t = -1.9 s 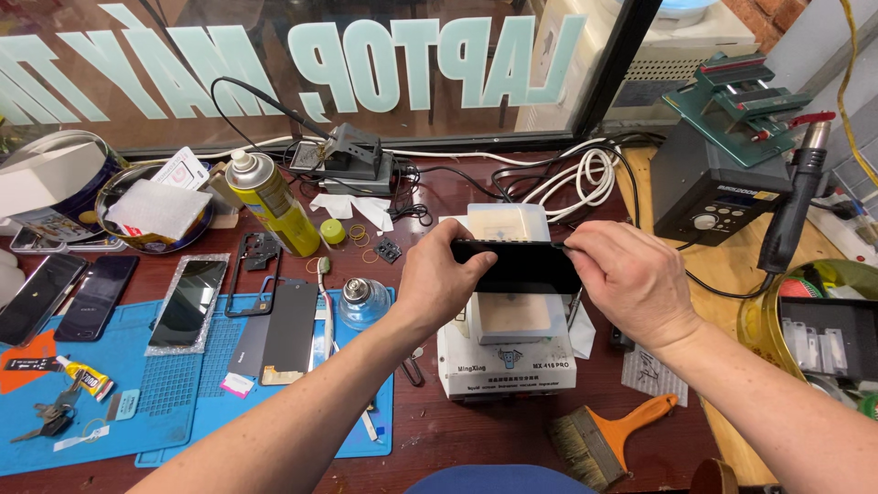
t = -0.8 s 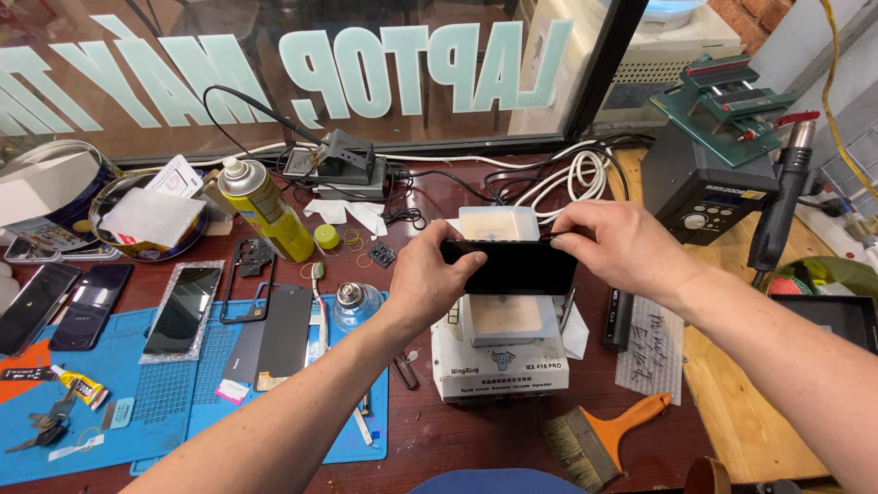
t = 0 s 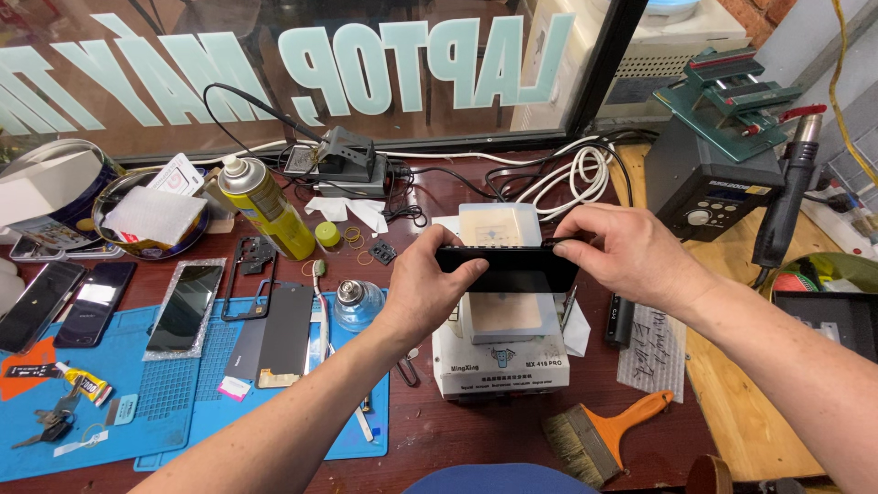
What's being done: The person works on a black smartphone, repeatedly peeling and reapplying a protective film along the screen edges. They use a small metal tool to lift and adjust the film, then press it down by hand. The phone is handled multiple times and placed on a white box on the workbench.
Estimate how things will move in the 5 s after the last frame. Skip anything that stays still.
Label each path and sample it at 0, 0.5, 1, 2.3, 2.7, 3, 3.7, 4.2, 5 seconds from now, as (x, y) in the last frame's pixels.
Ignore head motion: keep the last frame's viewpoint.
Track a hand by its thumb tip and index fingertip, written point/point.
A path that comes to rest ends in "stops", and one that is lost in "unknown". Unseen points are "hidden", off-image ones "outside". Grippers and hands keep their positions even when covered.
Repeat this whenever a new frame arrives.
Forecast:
black smartphone: (509, 269) (500, 264) (511, 261) (479, 247) (476, 254) stops
double-edge razor blade: (550, 242) (560, 249) (559, 249) (504, 232) (470, 290) (483, 291) (485, 290) (474, 289) (474, 291)
left hand: (481, 265)/(456, 255) (476, 267)/(453, 260) (500, 258)/(482, 229) (334, 367)/(326, 373) (342, 357)/(335, 359) (357, 361)/(354, 362) (413, 358)/(416, 348) (418, 381)/(407, 366) (430, 377)/(399, 366)
right hand: (560, 251)/(565, 240) (559, 255)/(563, 241) (559, 256)/(558, 233) (497, 242)/(497, 226) (458, 296)/(454, 279) (466, 299)/(466, 285) (478, 306)/(480, 285) (478, 314)/(478, 299) (478, 316)/(477, 304)

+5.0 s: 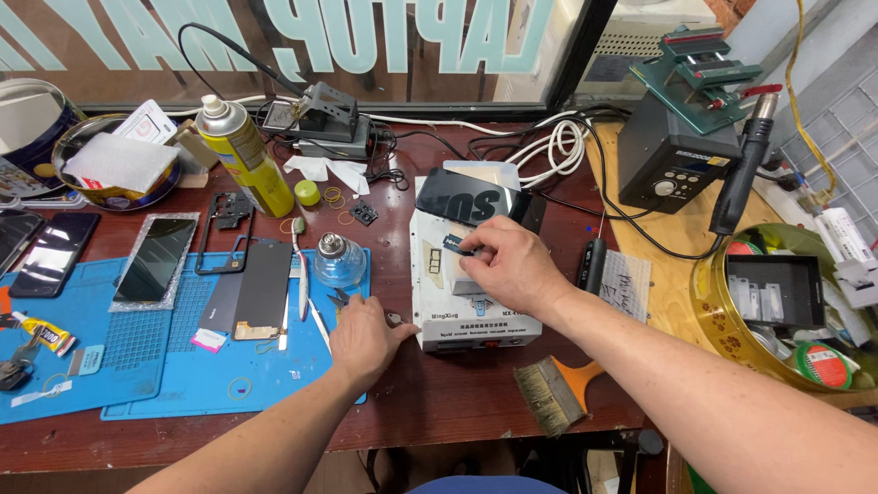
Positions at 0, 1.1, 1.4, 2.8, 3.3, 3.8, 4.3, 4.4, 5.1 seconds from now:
black smartphone: (480, 203) (480, 203) (480, 203) (502, 200) (498, 190) (494, 186) (493, 188) (494, 189) (472, 140)
small clear plastic film: (407, 327) (409, 242) (413, 209) (534, 165) (515, 170) (513, 166) (511, 168) (511, 169) (508, 151)
left hand: (413, 329)/(382, 319) (402, 249)/(402, 254) (397, 208)/(401, 204) (474, 218)/(460, 164) (474, 201)/(470, 178) (473, 198)/(471, 173) (470, 200)/(470, 175) (468, 200)/(471, 176) (475, 127)/(469, 98)
right hand: (465, 264)/(464, 253) (428, 244)/(422, 229) (431, 210)/(424, 207) (546, 166)/(547, 165) (527, 176)/(531, 167) (522, 175)/(528, 168) (520, 176)/(525, 169) (519, 177)/(523, 169) (518, 162)/(523, 158)

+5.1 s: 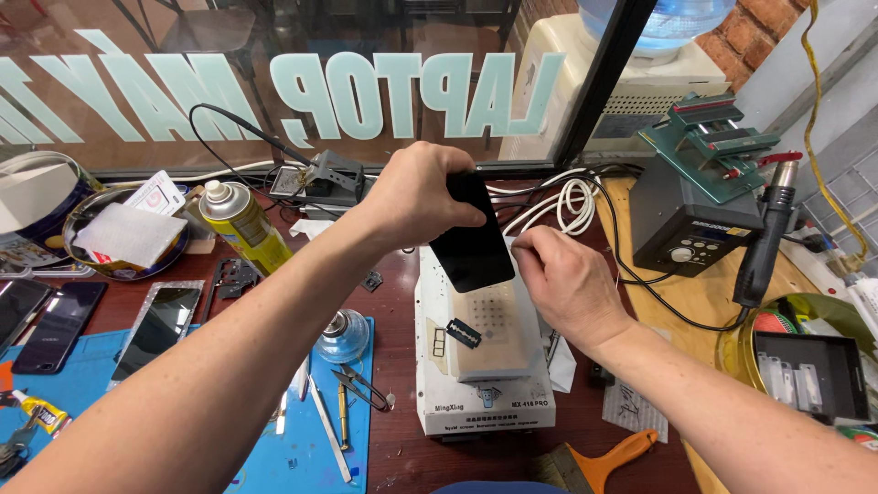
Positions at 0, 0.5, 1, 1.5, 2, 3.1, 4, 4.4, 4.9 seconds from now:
black smartphone: (471, 236) (489, 233) (491, 231) (491, 228) (488, 226) (467, 260) (473, 255) stops
small clear plastic film: (509, 243) (520, 244) (520, 274) (516, 266) (514, 271) (538, 250) stops
left hand: (474, 222)/(467, 191) (513, 223)/(511, 193) (515, 219)/(511, 190) (517, 213)/(514, 187) (515, 211)/(510, 185) (430, 269)/(433, 248) (511, 265)/(519, 246) (515, 264)/(519, 240) (510, 261)/(513, 237)
right hand: (520, 254)/(525, 249) (527, 252)/(530, 255) (524, 277)/(530, 274) (520, 270)/(523, 272) (518, 274)/(517, 271) (548, 245)/(542, 240) stops

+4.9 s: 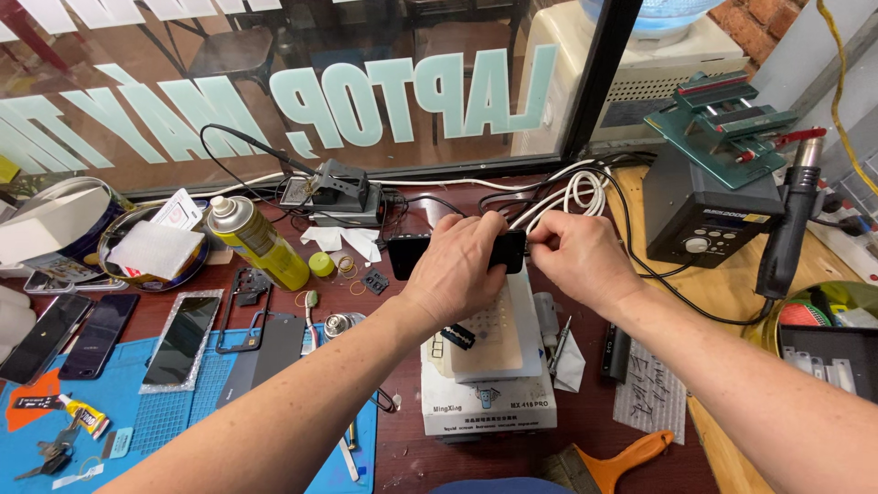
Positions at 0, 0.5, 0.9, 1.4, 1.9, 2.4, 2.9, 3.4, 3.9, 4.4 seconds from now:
black smartphone: (456, 255) (455, 256) (455, 255) (457, 254) (457, 253) (456, 254) (465, 256) (449, 260) (441, 251) (479, 211)
left hand: (497, 262)/(497, 238) (499, 263)/(498, 238) (498, 259)/(496, 236) (509, 262)/(498, 232) (511, 262)/(502, 233) (509, 261)/(498, 234) (420, 270)/(413, 248) (423, 269)/(416, 251) (418, 270)/(411, 256) (486, 284)/(449, 220)
right hand: (534, 245)/(534, 240) (535, 241)/(534, 234) (531, 240)/(530, 237) (533, 239)/(532, 238) (534, 238)/(532, 237) (532, 230)/(532, 227) (521, 231)/(526, 227) (468, 237)/(475, 233) (454, 235)/(454, 204) (490, 214)/(484, 188)

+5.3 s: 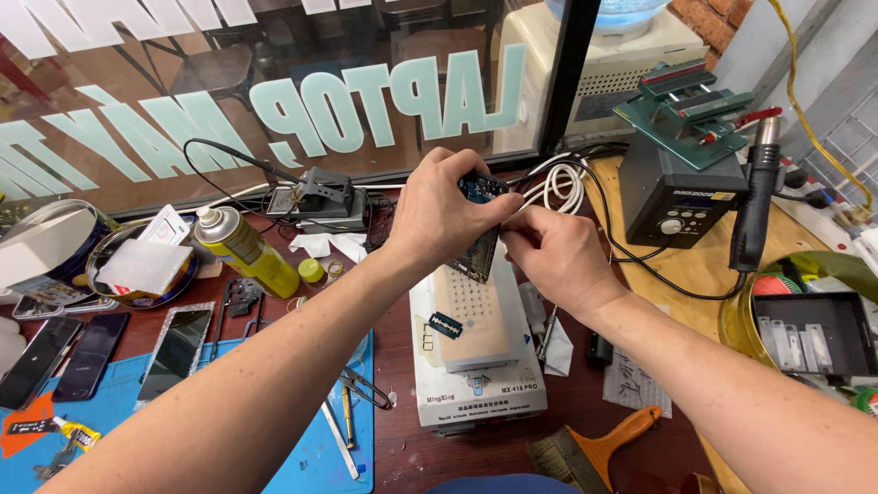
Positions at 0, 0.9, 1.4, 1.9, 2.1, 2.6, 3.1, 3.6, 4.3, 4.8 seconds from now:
small clear plastic film: (501, 233) (496, 244) (496, 247) (497, 243) (496, 244) (497, 255) (495, 261) (496, 249) (494, 260) (496, 235)
left hand: (513, 205)/(480, 185) (511, 212)/(473, 189) (508, 214)/(473, 194) (502, 217)/(470, 190) (502, 218)/(471, 192) (505, 218)/(474, 192) (505, 218)/(476, 191) (505, 215)/(475, 189) (506, 220)/(474, 191) (503, 229)/(476, 183)
right hand: (507, 236)/(507, 231) (501, 252)/(505, 251) (499, 259)/(503, 256) (503, 260)/(509, 258) (502, 257)/(504, 251) (503, 268)/(508, 268) (501, 270)/(499, 259) (503, 257)/(505, 257) (501, 271)/(502, 271) (501, 238)/(506, 234)

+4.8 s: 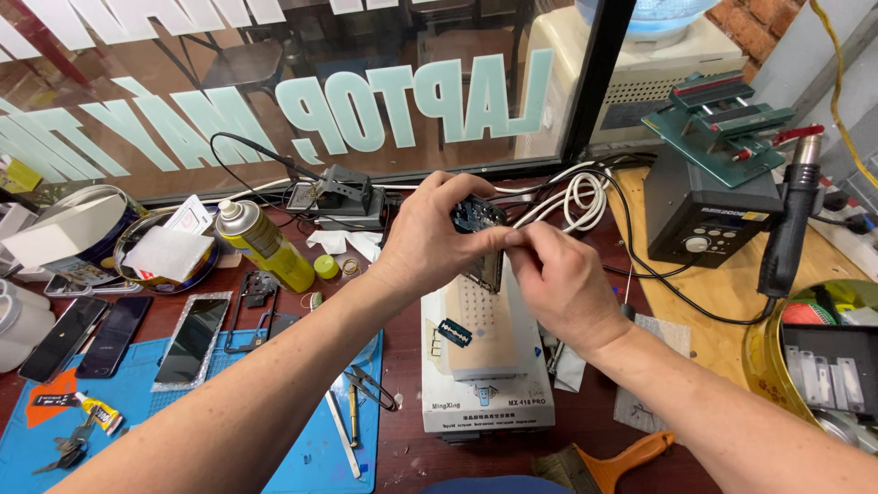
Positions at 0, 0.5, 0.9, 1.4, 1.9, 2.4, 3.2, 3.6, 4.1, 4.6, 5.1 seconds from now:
black smartphone: (481, 243) (486, 229) (489, 212) (475, 228) (467, 240) (446, 261) stops
small clear plastic film: (508, 244) (512, 214) (518, 210) (516, 225) (515, 238) (514, 248) stops
left hand: (515, 239)/(490, 190) (514, 241)/(449, 141) (517, 239)/(468, 158) (498, 235)/(508, 203) (505, 291)/(505, 239) (480, 265)/(490, 235) (490, 272)/(498, 249) (497, 275)/(496, 251) (497, 264)/(491, 249) stops
right hand: (513, 248)/(518, 244) (522, 223)/(518, 214) (528, 215)/(520, 209) (541, 230)/(533, 234) (540, 218)/(537, 197) (515, 255)/(516, 236) (522, 256)/(524, 251) stops

